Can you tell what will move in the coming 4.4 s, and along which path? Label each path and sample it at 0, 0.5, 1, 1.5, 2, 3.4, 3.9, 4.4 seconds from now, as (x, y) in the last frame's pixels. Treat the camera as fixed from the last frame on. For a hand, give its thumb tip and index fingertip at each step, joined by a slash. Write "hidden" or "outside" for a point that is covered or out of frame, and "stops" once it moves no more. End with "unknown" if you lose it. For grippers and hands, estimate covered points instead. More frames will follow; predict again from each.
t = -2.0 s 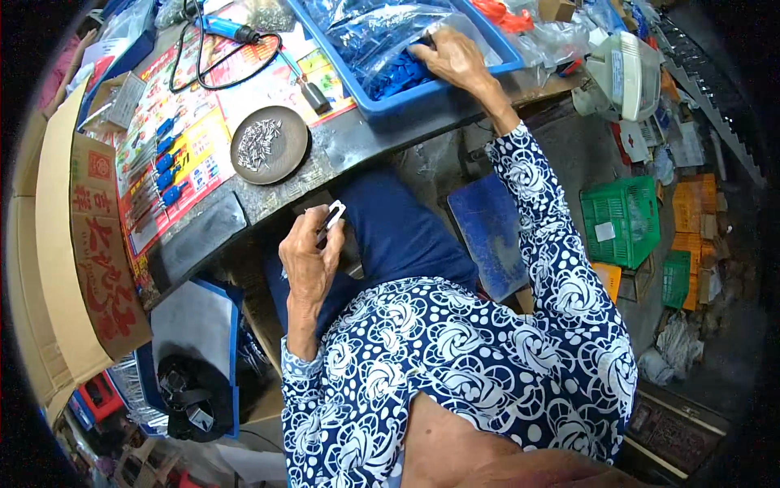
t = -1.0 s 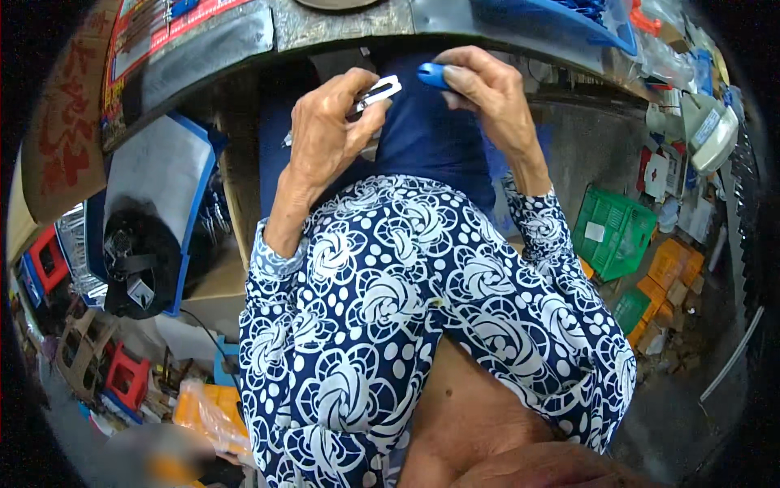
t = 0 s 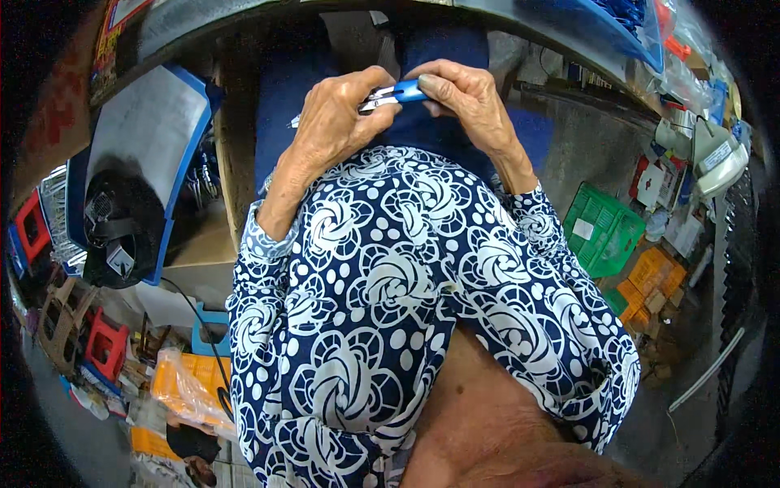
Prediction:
silver metal drawing compass body: (373, 100) (356, 135) (360, 147) (363, 151) stops
blue plastic compass cap: (411, 91) (388, 130) (388, 145) (390, 148) (387, 150) stops
left hand: (390, 106)/(387, 87) (373, 138)/(369, 124) (377, 155)/(372, 139) (378, 158)/(374, 141) (377, 160)/(375, 146) stops
right hand: (422, 82)/(407, 82) (399, 142)/(390, 121) (396, 158)/(387, 133) (394, 161)/(389, 138) (393, 164)/(387, 142) (392, 166)/(382, 145) stops

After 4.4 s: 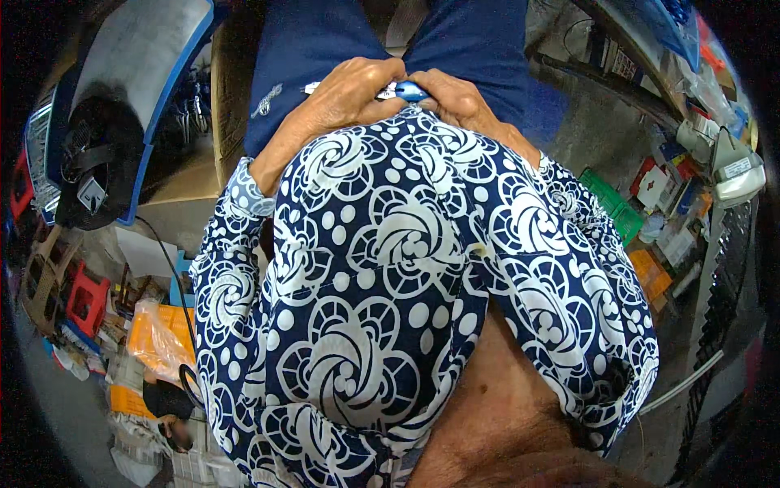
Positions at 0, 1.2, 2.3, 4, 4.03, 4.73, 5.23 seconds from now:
silver metal drawing compass body: (384, 91) (383, 83) (385, 90) (387, 93) (386, 93) (368, 40) outside
blue plastic compass cap: (411, 91) (411, 82) (412, 88) (412, 90) (412, 89) (403, 31) outside
left hand: (401, 100)/(397, 87) (399, 91)/(397, 72) (399, 97)/(400, 78) (397, 98)/(399, 80) (397, 98)/(399, 80) (394, 48)/(386, 28) outside
right hand: (413, 110)/(406, 81) (422, 90)/(410, 69) (423, 99)/(412, 77) (420, 102)/(413, 79) (420, 102)/(413, 79) (466, 14)/outside unknown

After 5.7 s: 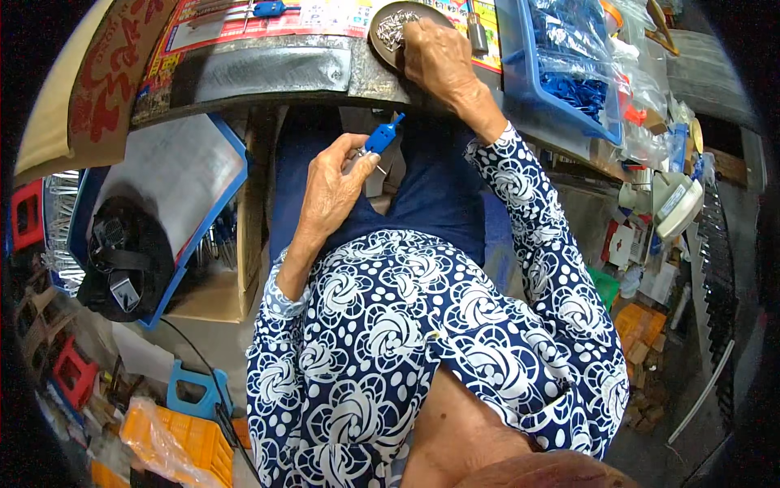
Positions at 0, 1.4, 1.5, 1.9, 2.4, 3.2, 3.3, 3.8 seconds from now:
silver metal drawing compass body: (362, 159) (367, 182) (369, 182) (370, 183) (368, 152) (374, 178) stops
blue plastic compass cap: (381, 138) (382, 130) (383, 129) (384, 131) (383, 133) (394, 143) (394, 144) (397, 151)
left hand: (375, 159)/(370, 148) (384, 149)/(378, 144) (385, 148)/(379, 144) (386, 149)/(380, 145) (382, 151)/(377, 147) (392, 146)/(386, 155) (394, 145)/(386, 156) (392, 147)/(393, 157)
right hand: (408, 47)/(414, 42) (394, 125)/(397, 123) (395, 126)/(398, 123) (399, 126)/(402, 121) (397, 134)/(400, 128) (405, 133)/(389, 132) (405, 132)/(391, 134) (406, 135)/(392, 140)

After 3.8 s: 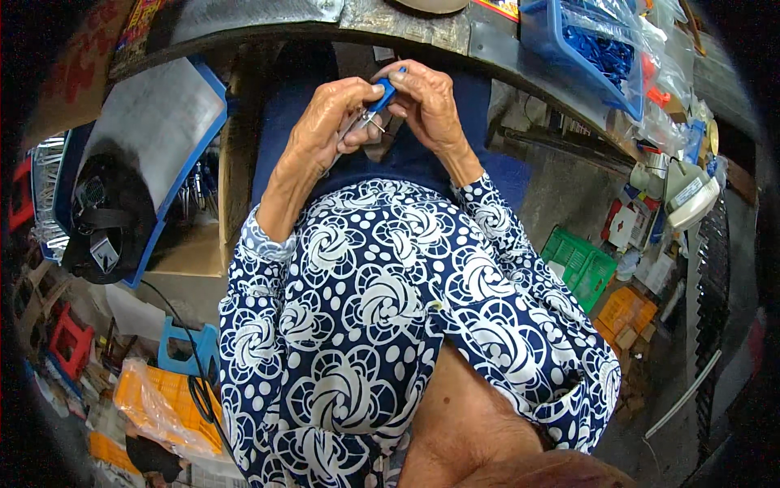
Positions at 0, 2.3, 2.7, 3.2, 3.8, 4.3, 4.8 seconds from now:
silver metal drawing compass body: (361, 122) (356, 109) (353, 103) (353, 108) (366, 133) stops
blue plastic compass cap: (384, 93) (366, 87) (366, 89) (370, 93) (378, 100) (384, 101) (384, 103)
left hand: (377, 88)/(379, 99) (372, 102)/(366, 99) (366, 100)/(358, 95) (369, 108)/(360, 102) (385, 107)/(373, 116) stops
right hand: (396, 75)/(380, 81) (381, 81)/(387, 79) (380, 85)/(386, 81) (385, 92)/(389, 83) (391, 91)/(380, 92) stops

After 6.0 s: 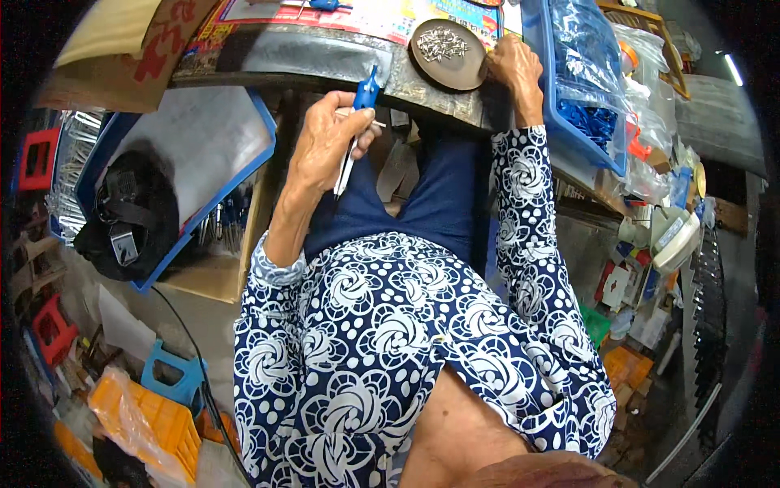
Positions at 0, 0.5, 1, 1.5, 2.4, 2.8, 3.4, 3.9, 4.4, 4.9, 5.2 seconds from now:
silver metal drawing compass body: (350, 152) (347, 130) (346, 135) (348, 135) (289, 15) (270, 13) hidden hidden hidden hidden hidden
blue plastic compass cap: (367, 93) (358, 77) (355, 81) (359, 81) (342, 0) (324, 5) stops
dark-handled screwdriver: (501, 37) (471, 40) (385, 27) (413, 37) hidden hidden (511, 65) stops
left hand: (372, 111)/(368, 108) (368, 95)/(373, 99) (370, 97)/(370, 97) (369, 97)/(372, 102) (323, 10)/(321, 9) (301, 9)/(320, 2) (313, 17)/(319, 12) (294, 67)/(301, 34) (312, 86)/(317, 65) (319, 92)/(325, 66) (317, 96)/(323, 69)
right hand: (493, 48)/(502, 51) (454, 48)/(460, 43) (368, 37)/(372, 25) (397, 39)/(404, 31) (497, 47)/(509, 48) (500, 35)/(513, 25) unknown

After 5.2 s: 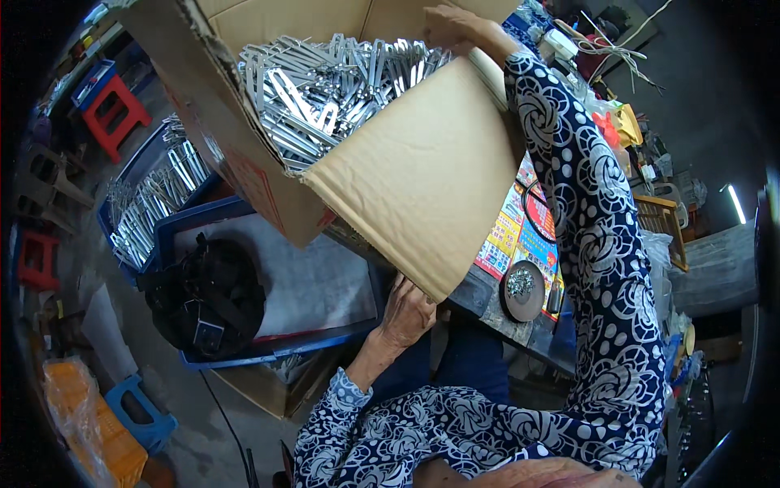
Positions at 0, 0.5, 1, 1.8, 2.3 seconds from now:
silver metal drawing compass body: hidden hidden (445, 12) (507, 401) (506, 383)
left hand: (431, 301)/(443, 283) (436, 291)/(451, 274) (435, 282)/(446, 273) (531, 387)/(533, 378) (516, 385)/(515, 378)
right hand: (428, 51)/(429, 53) (382, 36)/(377, 36) outside (540, 384)/(540, 383) (563, 388)/(572, 374)

